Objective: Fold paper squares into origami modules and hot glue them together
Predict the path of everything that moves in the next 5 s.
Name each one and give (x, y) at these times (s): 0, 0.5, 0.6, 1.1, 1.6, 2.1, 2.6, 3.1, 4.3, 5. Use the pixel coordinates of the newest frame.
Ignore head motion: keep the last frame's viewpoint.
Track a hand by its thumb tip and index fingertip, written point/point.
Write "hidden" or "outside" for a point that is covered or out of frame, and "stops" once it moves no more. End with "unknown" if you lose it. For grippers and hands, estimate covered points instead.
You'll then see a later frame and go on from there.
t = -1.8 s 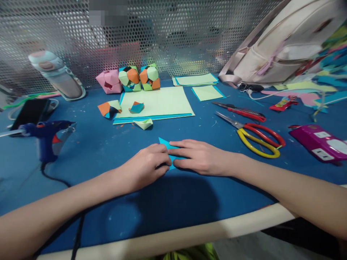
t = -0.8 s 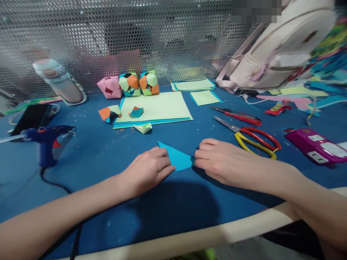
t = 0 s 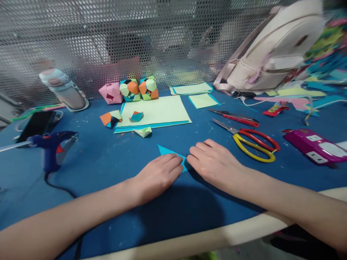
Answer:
blue origami paper square: (177, 155) (172, 154) (174, 160) (176, 162) (177, 162) (171, 156) (171, 156) (174, 144) (176, 152) (183, 159)
left hand: (178, 172)/(182, 170) (175, 169)/(180, 167) (172, 168)/(178, 164) (172, 165)/(166, 158) (171, 163)/(158, 158) (157, 145)/(160, 137) (162, 146)/(162, 138) (165, 143)/(152, 127) (161, 156)/(167, 137) (167, 161)/(179, 163)
right hand: (193, 157)/(195, 164) (189, 165)/(185, 166) (189, 165)/(180, 161) (196, 167)/(185, 163) (203, 171)/(208, 176) (185, 160)/(179, 152) (180, 152)/(177, 152) (190, 145)/(192, 150) (191, 145)/(186, 146) (194, 144)/(180, 149)

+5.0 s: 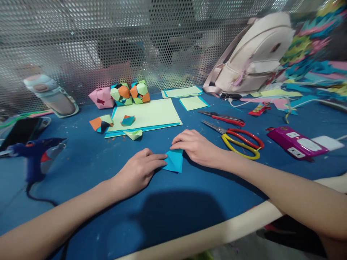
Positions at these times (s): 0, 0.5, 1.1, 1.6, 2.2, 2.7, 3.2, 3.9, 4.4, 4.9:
blue origami paper square: (173, 161) (173, 162) (172, 160) (171, 158) (163, 148) (162, 156) (166, 163) (170, 170) (170, 172) (167, 170)
left hand: (157, 163)/(169, 165) (162, 170)/(168, 166) (165, 179)/(151, 178) (162, 152)/(162, 154) (155, 146)/(153, 141) (156, 150)/(160, 144) (159, 151)/(165, 147) (167, 154)/(168, 163) (169, 156)/(164, 167) (167, 154)/(164, 162)
right hand: (184, 145)/(171, 151) (180, 150)/(166, 152) (193, 143)/(186, 147) (183, 140)/(173, 133) (171, 147)/(171, 127) (168, 149)/(167, 140) (174, 145)/(167, 144) (169, 149)/(172, 151) (168, 149)/(170, 154) (167, 155)/(170, 154)

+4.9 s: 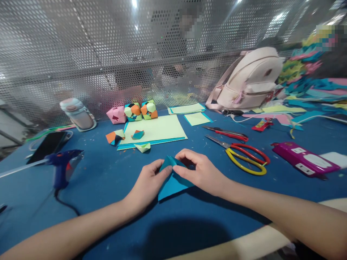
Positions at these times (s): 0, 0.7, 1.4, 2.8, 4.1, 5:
blue origami paper square: (174, 181) (173, 182) (171, 180) (174, 186) (175, 185) (173, 188)
left hand: (174, 165)/(172, 174) (173, 166)/(171, 171) (171, 167)/(169, 171) (172, 174)/(172, 177) (168, 177)/(173, 176) (171, 182)/(171, 175)
right hand: (174, 167)/(177, 166) (178, 163)/(179, 170) (179, 167)/(174, 169) (177, 173)/(177, 176) (182, 176)/(178, 179) (182, 182)/(178, 184)

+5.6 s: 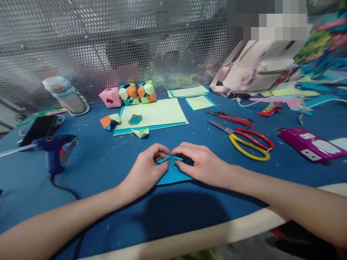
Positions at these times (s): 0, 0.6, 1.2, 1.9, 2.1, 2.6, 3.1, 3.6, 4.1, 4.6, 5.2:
blue origami paper square: (172, 172) (175, 167) (176, 167) (176, 170) (175, 170) (173, 164) (176, 165) (177, 163) (177, 166) (176, 164) (175, 165)
left hand: (169, 162)/(171, 156) (171, 158)/(173, 159) (171, 157)/(177, 158) (172, 161)/(176, 163) (172, 159)/(177, 160) (171, 151)/(169, 155) (173, 154)/(165, 158) (173, 155)/(163, 160) (175, 160)/(165, 162) (172, 153)/(162, 161) (167, 154)/(162, 161)
right hand: (177, 161)/(171, 158) (179, 155)/(175, 156) (181, 157)/(178, 159) (178, 158)/(174, 161) (179, 157)/(175, 161) (182, 149)/(176, 151) (177, 155)/(171, 140) (177, 153)/(171, 150) (176, 157)/(169, 153) (177, 150)/(177, 150) (181, 156)/(170, 157)

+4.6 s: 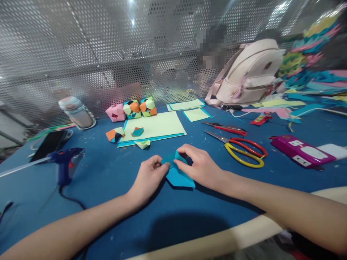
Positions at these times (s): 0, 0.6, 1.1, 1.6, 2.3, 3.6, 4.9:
left hand: (172, 162)/(163, 170) (167, 164)/(163, 170) (170, 164)/(165, 171) (170, 162)/(162, 171) (167, 163)/(161, 171) (171, 164)/(175, 173) (170, 162)/(177, 162)
right hand: (176, 159)/(176, 159) (180, 165)/(170, 166) (178, 164)/(173, 164) (176, 169)/(176, 169) (177, 170)/(167, 165) (176, 161)/(170, 157) (175, 163)/(171, 159)

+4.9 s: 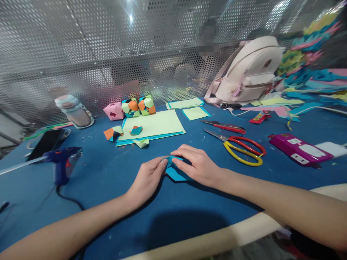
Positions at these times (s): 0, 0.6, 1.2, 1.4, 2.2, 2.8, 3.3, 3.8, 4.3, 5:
blue origami paper square: (175, 170) (175, 170) (178, 174) (178, 170) (177, 169) (175, 162) (176, 165) (170, 159) (172, 160) (170, 168)
left hand: (169, 160)/(176, 160) (170, 161)/(176, 157) (171, 163)/(178, 161) (168, 162)/(176, 159) (170, 163)/(167, 168) (168, 162)/(162, 167) (172, 168)/(165, 170) (168, 159)/(162, 164) (173, 163)/(164, 166) (172, 165)/(165, 166)
right hand: (174, 161)/(170, 158) (175, 159)/(172, 161) (175, 163)/(174, 166) (173, 162)/(174, 162) (174, 162)/(176, 166) (176, 159)/(171, 151) (176, 160)/(170, 155) (173, 161)/(171, 145) (173, 164)/(169, 141) (176, 161)/(169, 162)

